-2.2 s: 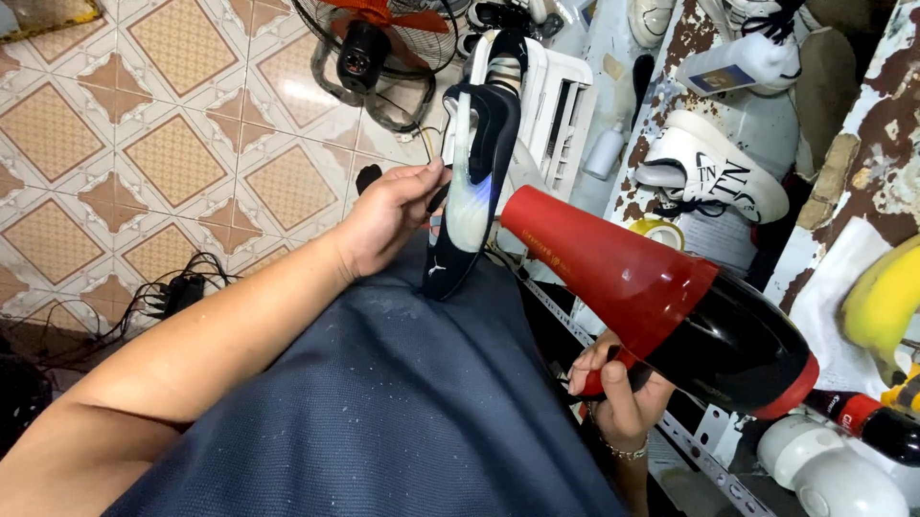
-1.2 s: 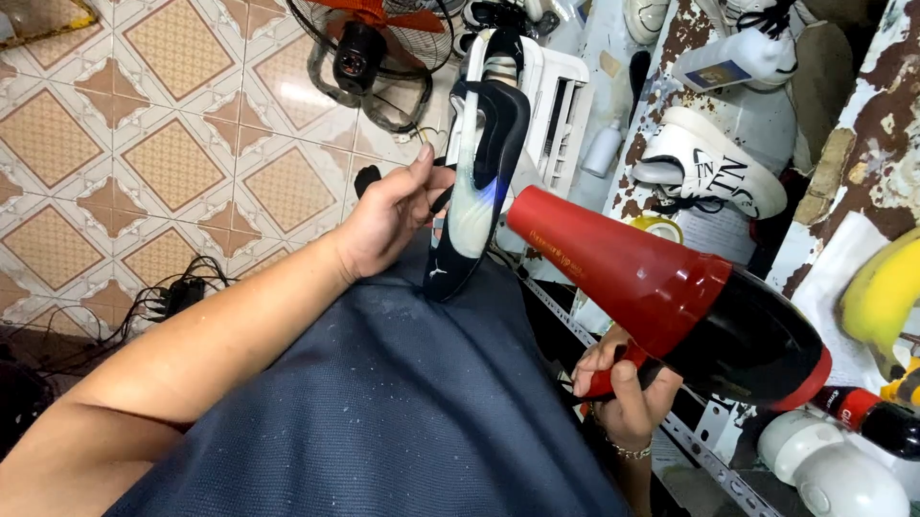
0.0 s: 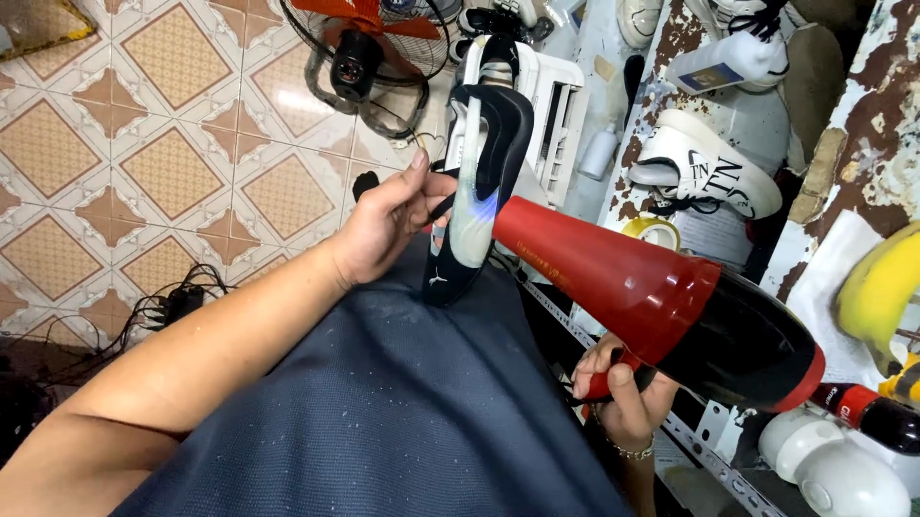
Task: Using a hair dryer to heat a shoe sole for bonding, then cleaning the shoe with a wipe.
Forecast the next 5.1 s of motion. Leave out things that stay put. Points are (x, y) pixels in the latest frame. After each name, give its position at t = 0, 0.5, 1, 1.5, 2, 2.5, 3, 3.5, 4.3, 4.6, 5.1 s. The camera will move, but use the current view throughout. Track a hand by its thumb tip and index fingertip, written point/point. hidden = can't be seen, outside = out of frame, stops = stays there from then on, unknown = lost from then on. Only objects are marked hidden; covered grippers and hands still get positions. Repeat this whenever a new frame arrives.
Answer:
red and black hair dryer: (677, 312) (681, 310) (675, 311) (680, 310) (682, 310) (680, 312) (677, 314) (711, 303) (684, 272) (672, 272) (659, 269)
left hand: (416, 153)/(467, 194) (416, 153)/(465, 193) (416, 155)/(467, 195) (418, 157)/(467, 194) (419, 161)/(465, 198) (419, 159)/(462, 195) (422, 157)/(460, 190) (468, 197)/(473, 203) (464, 232)/(491, 208) (470, 231)/(492, 206) (477, 222)/(492, 195)
right hand: (615, 360)/(609, 348) (615, 359)/(609, 345) (614, 358)/(605, 348) (616, 357)/(607, 345) (618, 357)/(604, 354) (619, 358)/(608, 348) (618, 362)/(623, 337) (623, 353)/(619, 335) (620, 333)/(606, 328) (613, 332)/(601, 324) (606, 331)/(592, 330)

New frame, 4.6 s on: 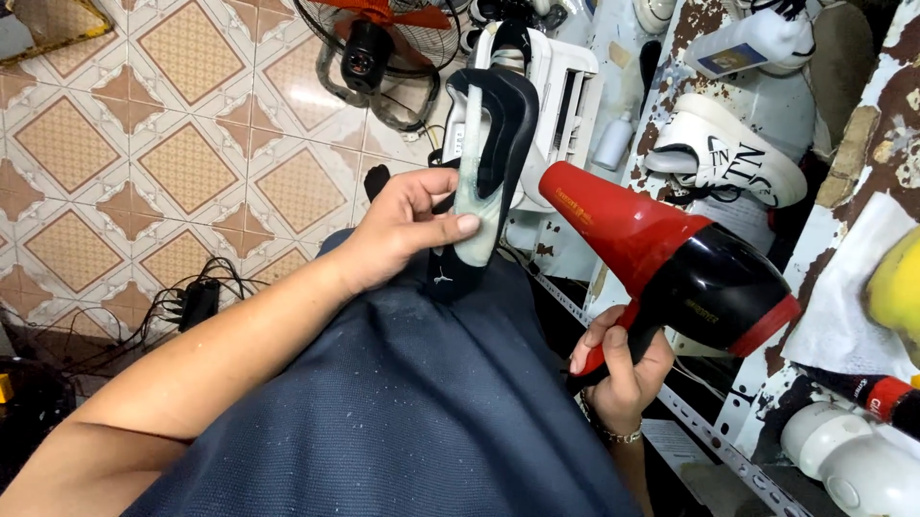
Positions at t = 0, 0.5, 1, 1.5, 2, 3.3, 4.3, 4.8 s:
red and black hair dryer: (673, 261) (660, 259) (656, 250) (722, 148) (787, 100) (770, 112) stops
black shoe with white stripe: (482, 184) (473, 180) (476, 179) (430, 172) (413, 185) (412, 170) (408, 167) (416, 176)
black shoe with white stripe: (510, 49) (510, 49) (510, 49) (510, 49) (510, 49) (542, 128) (519, 143) (479, 156)
left hand: (469, 224)/(492, 198) (477, 215)/(491, 187) (464, 227)/(489, 184) (438, 171)/(444, 162) (404, 229)/(431, 174) (396, 209)/(416, 150) (443, 195)/(425, 144) (447, 220)/(430, 153)
right hand: (617, 325)/(605, 316) (611, 324)/(597, 323) (601, 311)/(594, 306) (644, 205)/(672, 212) (731, 141)/(777, 145) (544, 215)/(557, 190) (497, 280)/(557, 141) (466, 277)/(517, 142)

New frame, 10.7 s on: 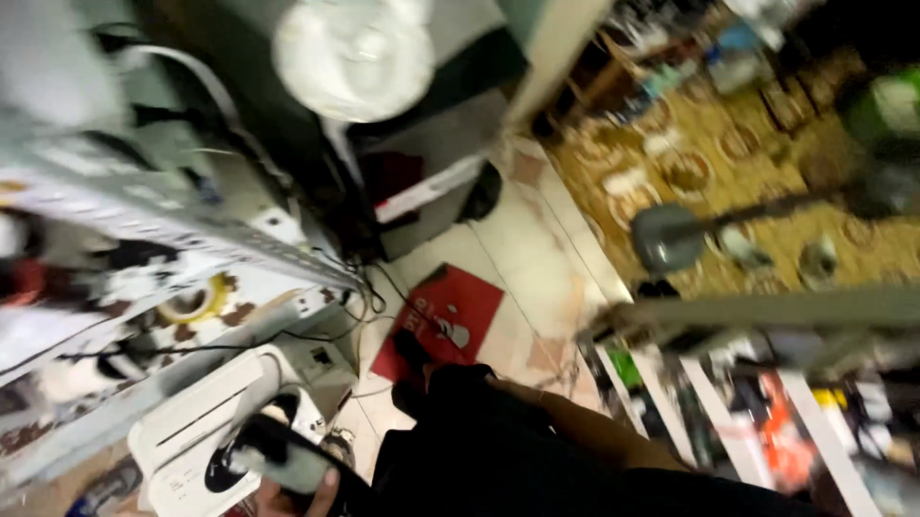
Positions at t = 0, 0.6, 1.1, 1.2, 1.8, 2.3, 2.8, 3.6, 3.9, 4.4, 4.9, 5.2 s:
black shoe with white stripe: (290, 462) (491, 288) (559, 87) (543, 77) (468, 27) (410, 55) (426, 36) (416, 53) (414, 57) (410, 57) stops
left hand: (341, 471)/(317, 445) (520, 314)/(499, 291) (584, 130)/(570, 94) (570, 118)/(557, 82) (513, 56)/(484, 24) (472, 64)/(428, 51) (483, 47)/(444, 29) (481, 60)/(432, 48) (480, 61)/(430, 50) (476, 58)/(427, 53) stops
right hand: (479, 384)/(472, 398) (564, 382)/(553, 382) (578, 218)/(581, 219) (577, 155)/(575, 156) outside outside outside outside outside outside outside outside

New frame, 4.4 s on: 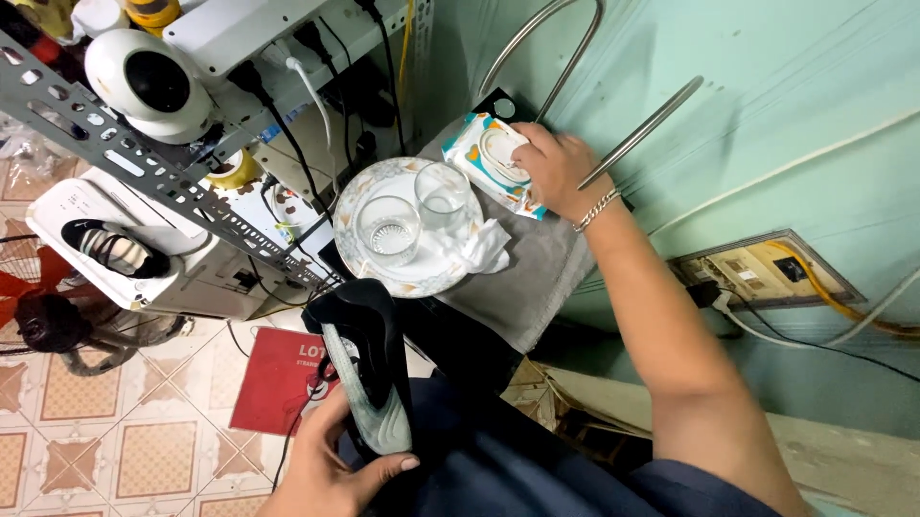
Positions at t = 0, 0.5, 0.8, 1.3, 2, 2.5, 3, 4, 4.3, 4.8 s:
black shoe with white stripe: (364, 368) (365, 366) (367, 360) (381, 368) (379, 362) (375, 361) (389, 364) (388, 381) (384, 362) (349, 424)
teal and white wet wipes pack: (497, 164) (512, 170) (526, 181) (521, 189) (520, 183) (519, 186) (514, 188) (522, 188) stops
white wet wipe: hidden hidden hidden hidden hidden hidden hidden (565, 177) (599, 286) (394, 446)
left hand: (412, 464)/(387, 383) (411, 460)/(385, 376) (410, 456)/(390, 379) (416, 465)/(404, 386) (415, 461)/(399, 381) (413, 459)/(394, 376) (422, 463)/(403, 372) (424, 465)/(403, 382) (369, 385)/(391, 385) (336, 449)/(357, 470)
right hand: (526, 165)/(520, 158) (543, 164)/(537, 158) (549, 182)/(555, 175) (543, 184)/(546, 183) (542, 160)/(540, 157) (551, 173)/(536, 171) (523, 187)/(522, 185) (584, 188)/(593, 166) (617, 277)/(620, 262) (380, 450)/(382, 428)

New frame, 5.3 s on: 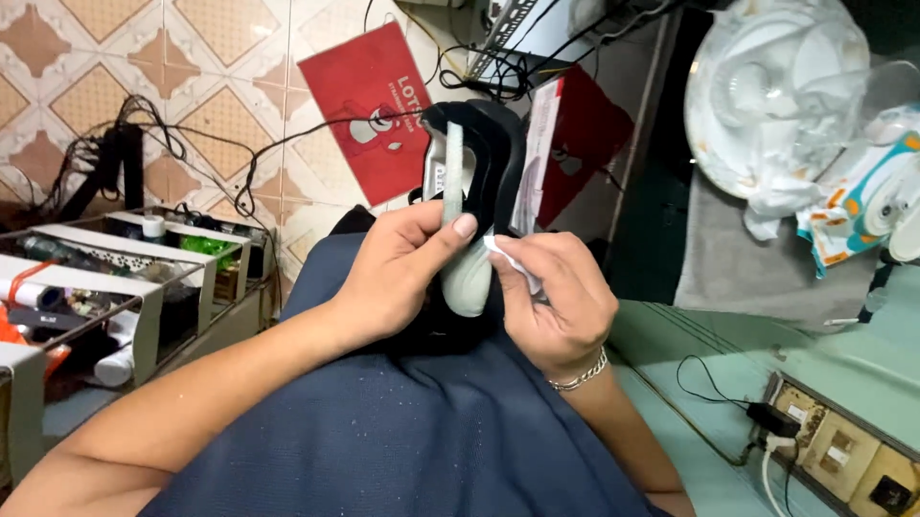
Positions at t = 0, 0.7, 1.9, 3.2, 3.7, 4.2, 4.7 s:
black shoe with white stripe: (470, 213) (418, 187) (425, 147) (412, 139) stops
white wet wipe: (512, 261) (485, 239) (521, 191) (450, 170) (446, 172) (469, 192) (447, 190)
left hand: (467, 224)/(479, 248) (415, 198)/(430, 234) (423, 163)/(441, 201) (412, 151)/(436, 193) (411, 149)/(429, 201) (411, 149)/(429, 202) (410, 151)/(435, 196)
right hand: (494, 249)/(507, 236) (479, 228)/(474, 228) (494, 190)/(517, 180) (445, 167)/(448, 154) (446, 166)/(448, 154) (445, 184)/(450, 170) (445, 188)/(444, 176)

